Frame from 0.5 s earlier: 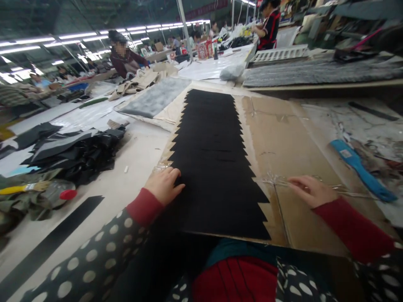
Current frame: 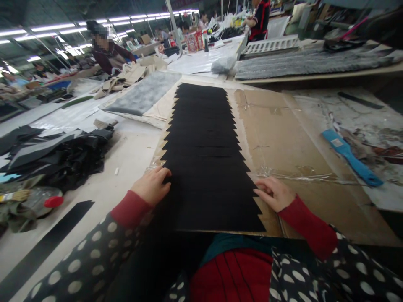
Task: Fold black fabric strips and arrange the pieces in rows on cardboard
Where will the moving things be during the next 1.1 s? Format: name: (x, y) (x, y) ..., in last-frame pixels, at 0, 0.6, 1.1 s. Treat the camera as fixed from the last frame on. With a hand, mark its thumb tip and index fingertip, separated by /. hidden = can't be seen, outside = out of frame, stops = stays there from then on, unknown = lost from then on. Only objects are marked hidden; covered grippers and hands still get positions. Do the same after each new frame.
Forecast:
left hand: (169, 183)/(170, 177) (170, 182)/(170, 178) (159, 197)/(157, 193)
right hand: (257, 190)/(256, 186) (253, 189)/(251, 187) (255, 200)/(254, 196)

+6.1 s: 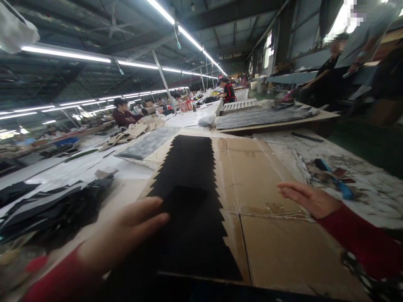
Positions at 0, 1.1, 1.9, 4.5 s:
black fabric strip: (173, 220) (230, 186) (284, 214) (271, 191)
left hand: (179, 218)/(177, 210) (232, 197)/(237, 172) (272, 243)/(293, 225) (291, 202)/(296, 197)
right hand: (289, 189)/(280, 187) (290, 176)/(265, 164) (349, 254)/(312, 226) outside

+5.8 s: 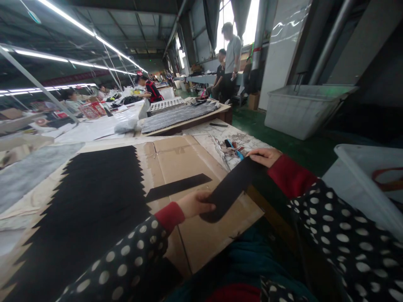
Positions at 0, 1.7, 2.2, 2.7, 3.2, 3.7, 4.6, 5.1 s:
black fabric strip: (232, 188) (215, 200) (216, 198) (211, 203) (213, 202) (217, 195) (212, 194) (200, 164)
blue brush: (237, 152) (271, 182) (205, 210) (236, 194) (280, 183) (243, 159) (236, 159) (236, 159)
left hand: (221, 210)/(224, 205) (190, 219)/(197, 212) (186, 223)/(193, 221) (187, 222)/(193, 220) (188, 221)/(191, 222) (201, 213)/(199, 201) (200, 207)/(203, 204) (180, 173)/(181, 172)
right hand: (247, 160)/(243, 160) (259, 182)/(261, 176) (218, 221)/(210, 207) (235, 210)/(227, 198) (281, 191)/(277, 181) (250, 167)/(246, 159) (225, 196)/(223, 193) (218, 163)/(217, 165)

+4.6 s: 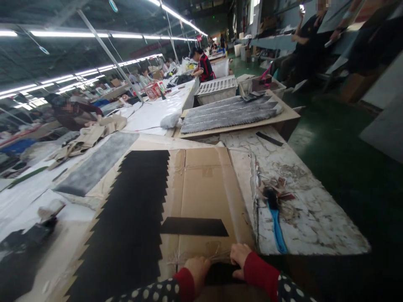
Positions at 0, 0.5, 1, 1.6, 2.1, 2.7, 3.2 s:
black fabric strip: (194, 226) (194, 226) (194, 226) (194, 226) (194, 226) (198, 224) (197, 187)
black fabric strip: (220, 273) (220, 216) (201, 161) (196, 152) stops
left hand: (201, 282)/(208, 270) (194, 221)/(197, 216) (182, 162)/(181, 159) (178, 153)/(176, 150) (174, 214)/(180, 207) (169, 225)/(175, 224) (175, 185)/(178, 181)
right hand: (235, 277)/(235, 267) (244, 219)/(243, 218) (221, 160)/(221, 157) (215, 151)/(217, 147) (222, 219)/(220, 211) (224, 226)/(220, 219) (220, 186)/(222, 186)

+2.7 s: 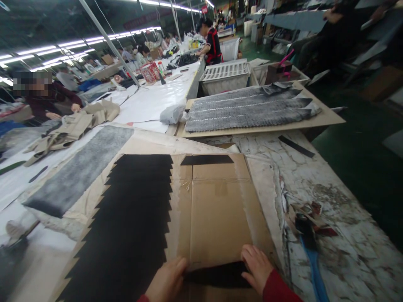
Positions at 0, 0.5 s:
black fabric strip: (216, 274) (213, 216)
left hand: (177, 281)/(186, 278) (183, 213)/(186, 206)
right hand: (250, 274)/(242, 261) (242, 214)/(244, 214)

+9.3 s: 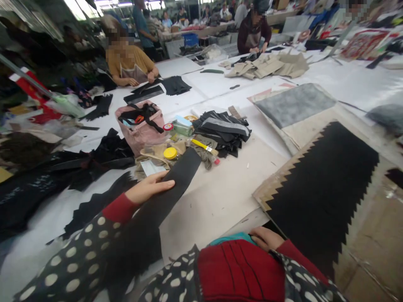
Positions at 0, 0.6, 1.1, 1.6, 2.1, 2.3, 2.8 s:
bunch of black fabric strips: (165, 193) (215, 182) (211, 181) (208, 181) (207, 183) stops
left hand: (175, 181)/(180, 175) (211, 194)/(211, 174) (201, 194)/(198, 178) (201, 197)/(204, 183) (204, 211)/(208, 197) (202, 226)/(206, 213) (201, 221)/(210, 216)
right hand: (253, 239)/(249, 239) (255, 240)/(250, 239) (238, 210)/(233, 199) (239, 202)/(235, 190) (234, 199)/(233, 189) (237, 191)/(238, 180) (244, 170)/(247, 161)

